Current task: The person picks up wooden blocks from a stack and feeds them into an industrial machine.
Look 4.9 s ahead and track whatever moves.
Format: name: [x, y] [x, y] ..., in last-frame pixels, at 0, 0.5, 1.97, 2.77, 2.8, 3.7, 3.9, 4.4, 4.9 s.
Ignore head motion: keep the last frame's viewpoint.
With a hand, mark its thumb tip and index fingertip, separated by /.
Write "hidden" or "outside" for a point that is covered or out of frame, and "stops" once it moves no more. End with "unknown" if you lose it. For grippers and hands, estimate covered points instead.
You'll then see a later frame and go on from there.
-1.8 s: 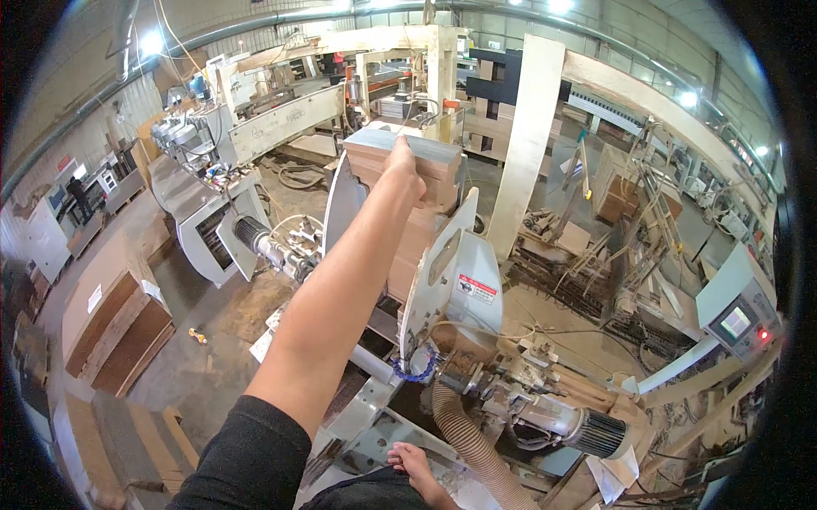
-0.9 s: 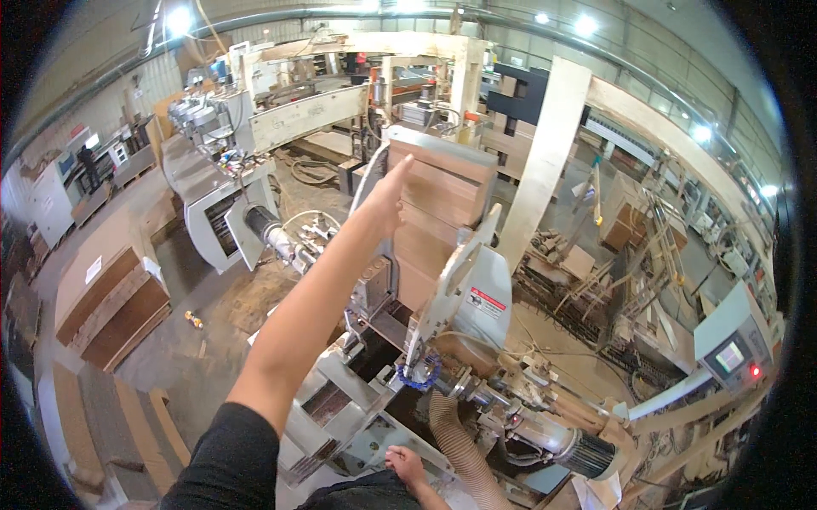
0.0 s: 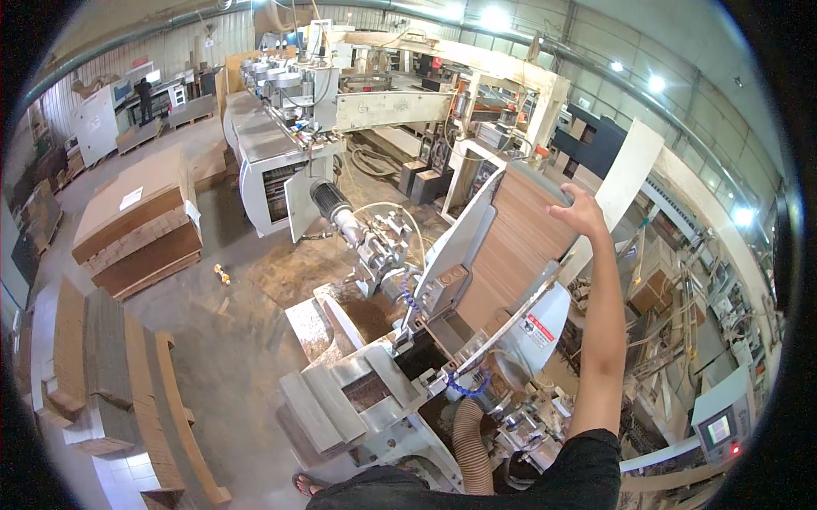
grey laminated board: [389, 375] [389, 375] [380, 369] [340, 391] [345, 392] [338, 399] [342, 403] [336, 397] [336, 397]
left hand: [248, 495]/[256, 500] [276, 490]/[282, 493] outside [281, 488]/[281, 486] [279, 478]/[284, 477] [306, 365]/[316, 362] [320, 381]/[328, 375] [260, 355]/[270, 358] [243, 487]/[249, 497]
right hand: [550, 209]/[563, 186] [552, 208]/[567, 185] [389, 389]/[401, 363] [351, 392]/[347, 377] [353, 392]/[349, 377] [410, 431]/[395, 430] [403, 435]/[389, 430] [450, 447]/[430, 446] [426, 363]/[439, 342]

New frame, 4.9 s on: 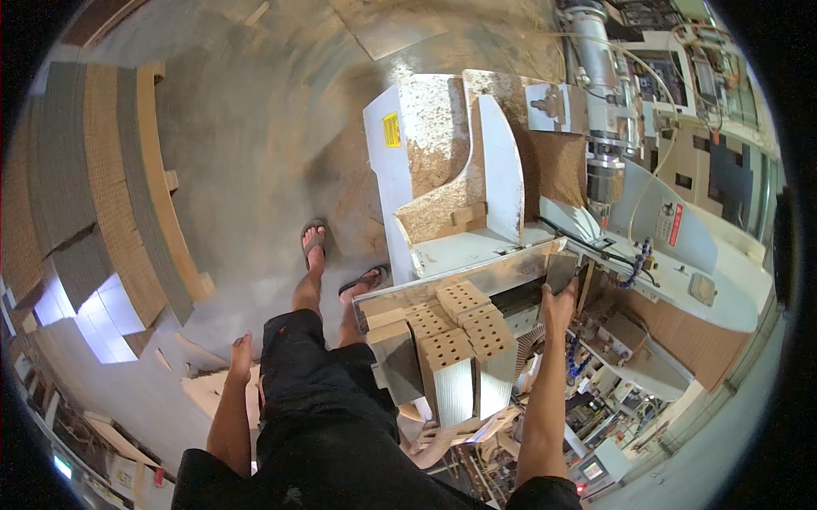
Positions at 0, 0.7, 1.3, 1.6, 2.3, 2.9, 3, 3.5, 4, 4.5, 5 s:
grey laminated board: [560, 272] [540, 329] [469, 427] [448, 413] [461, 397] [466, 410] [466, 410] [466, 410] hidden hidden hidden
grey laminated board: hidden hidden hidden hidden hidden [560, 299] [559, 291] [521, 294] [472, 382] [492, 380] [492, 380]
left hand: [247, 334]/[252, 340] [272, 309]/[276, 309] [410, 394]/[413, 384] [427, 393]/[417, 390] [430, 371]/[402, 359] [299, 340]/[300, 344] [284, 350]/[285, 355] [297, 369]/[292, 370] [301, 333]/[299, 325] [279, 353]/[281, 356] [288, 338]/[287, 333]
right hand: [550, 284]/[576, 274] [546, 335]/[552, 327] [477, 412]/[484, 407] [461, 402]/[465, 384] [482, 359]/[496, 333] [517, 329]/[531, 313] [543, 294]/[558, 281] [525, 296]/[530, 285] [484, 378]/[483, 374] [499, 385]/[509, 364] [538, 356]/[548, 338]

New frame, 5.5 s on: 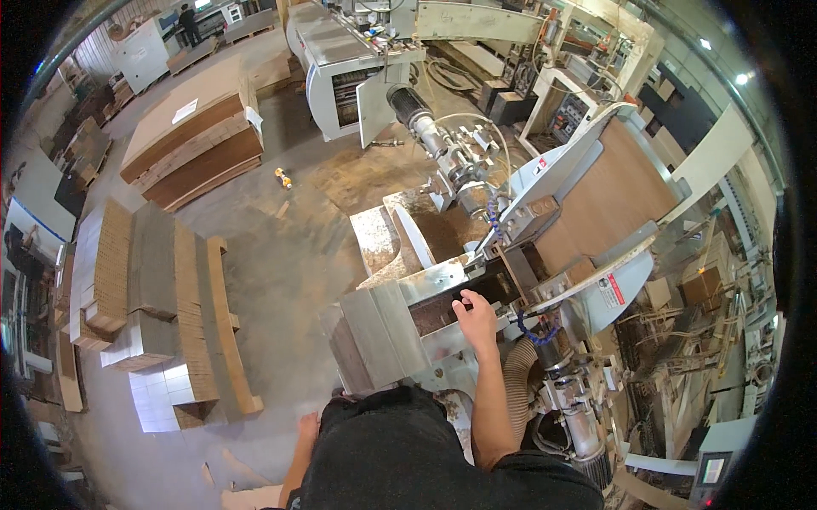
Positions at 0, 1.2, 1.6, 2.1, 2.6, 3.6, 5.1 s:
grey laminated board: hidden [449, 307] [465, 323] [432, 316] [388, 325] [376, 337] hidden
left hand: [321, 414]/[321, 418] [307, 410]/[308, 415] [303, 411]/[304, 414] [304, 419]/[304, 424] [312, 423]/[306, 421] [320, 424]/[315, 422] [319, 419]/[315, 414]
right hand: [458, 303]/[466, 293] [465, 322]/[466, 313] [477, 331]/[486, 322] [446, 311]/[450, 307] [415, 316]/[429, 322] [448, 310]/[451, 306] [401, 332]/[405, 323]

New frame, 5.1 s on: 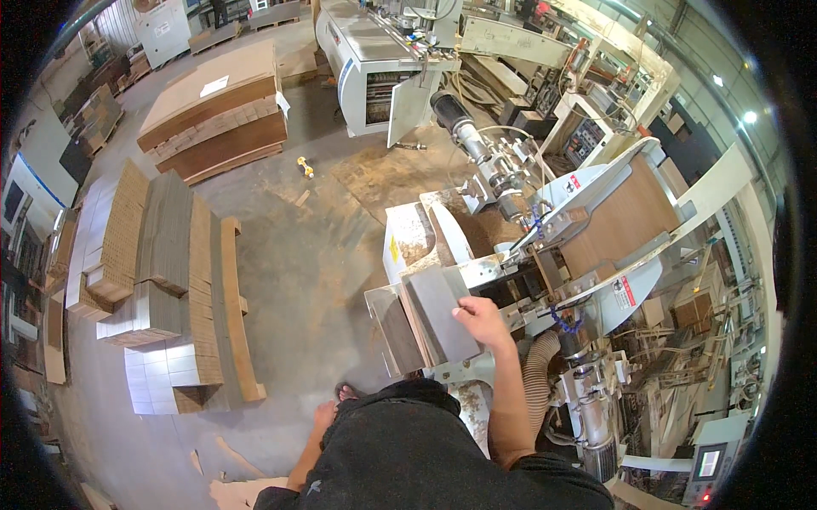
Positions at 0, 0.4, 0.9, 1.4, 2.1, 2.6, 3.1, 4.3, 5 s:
grey laminated board: [443, 312] [461, 312] [461, 309] [463, 305] [463, 305] [463, 305] hidden hidden hidden
grey laminated board: hidden hidden hidden hidden hidden [511, 275] [467, 304] [453, 303] hidden
small stack of grey-faced wooden boards: [400, 338] [400, 338] [400, 338] [400, 338] [400, 338] [400, 338] [400, 338] [400, 338] [609, 214]
large stack of drilled grey boards: [429, 320] [429, 320] [445, 315] [453, 309] stops
left hand: [338, 408]/[334, 404] [391, 302]/[387, 297] [436, 316]/[426, 315] [374, 321]/[387, 324] [331, 422]/[330, 423] [321, 406]/[326, 409] [411, 330]/[399, 314] [372, 325]/[373, 331] [607, 180]/[601, 201]
right hand: [457, 315]/[459, 308] [495, 316]/[509, 306] [493, 340]/[463, 326] [506, 352]/[484, 349] [513, 288]/[520, 284] [518, 290]/[523, 286] [478, 297]/[477, 293] [490, 328]/[477, 329] [468, 384]/[461, 388]

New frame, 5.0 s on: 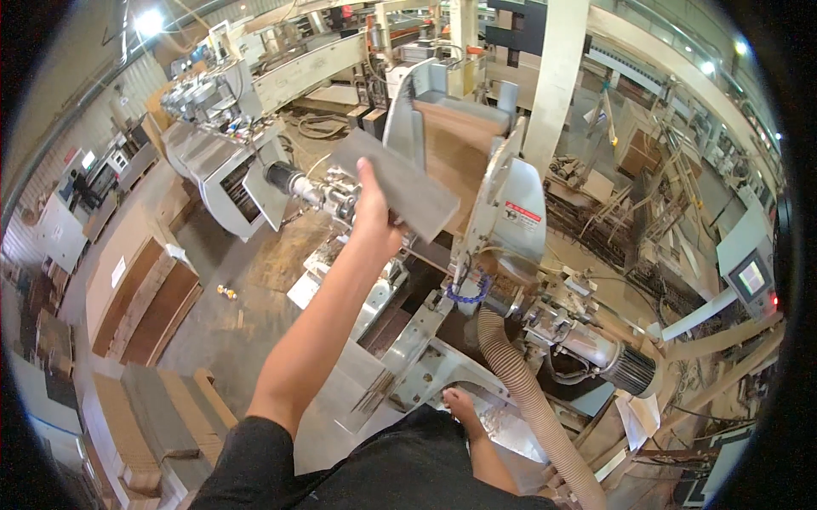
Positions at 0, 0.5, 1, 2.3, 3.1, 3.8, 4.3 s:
small stack of grey-faced wooden boards: [396, 185] [449, 107] [467, 106] [458, 112] stops
grey laminated board: hidden hidden hidden [368, 318] [365, 343] [349, 361] [342, 370]
large stack of drilled grey boards: [333, 364] [333, 364] [333, 364] [333, 364] [351, 357] [335, 376] [326, 385]
left hand: [363, 161]/[392, 176] [423, 90]/[434, 112] [433, 70]/[449, 104] [320, 423]/[325, 418] [353, 379]/[333, 378] [347, 407]/[332, 402] [337, 415]/[324, 410]
right hand: [443, 393]/[442, 398] [458, 409]/[465, 406] [459, 407]/[465, 403] [377, 316]/[375, 310] [374, 321]/[372, 328] [359, 350]/[354, 364] [349, 353]/[343, 369]

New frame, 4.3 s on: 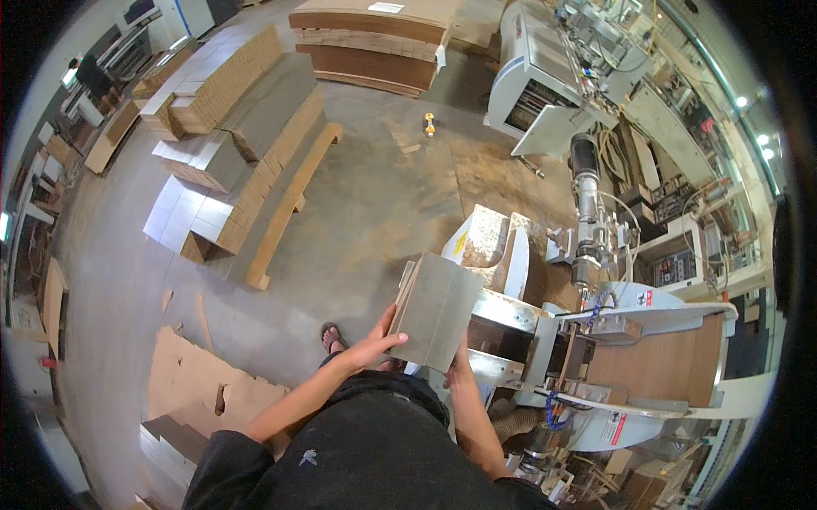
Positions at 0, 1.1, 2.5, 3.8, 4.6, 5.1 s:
grey laminated board: [541, 351] [504, 319] hidden hidden hidden hidden
grey laminated board: hidden hidden hidden [546, 329] [478, 295] [446, 292]
left hand: [406, 338]/[395, 309] [314, 386]/[309, 391] [298, 406]/[302, 411] [313, 373]/[311, 376] [306, 377]/[310, 384] [297, 401]/[300, 409]
right hand: [470, 318]/[443, 309] [517, 328]/[514, 323] [508, 306]/[511, 305] [541, 340]/[551, 341] [497, 295]/[495, 290] [460, 293]/[468, 283]

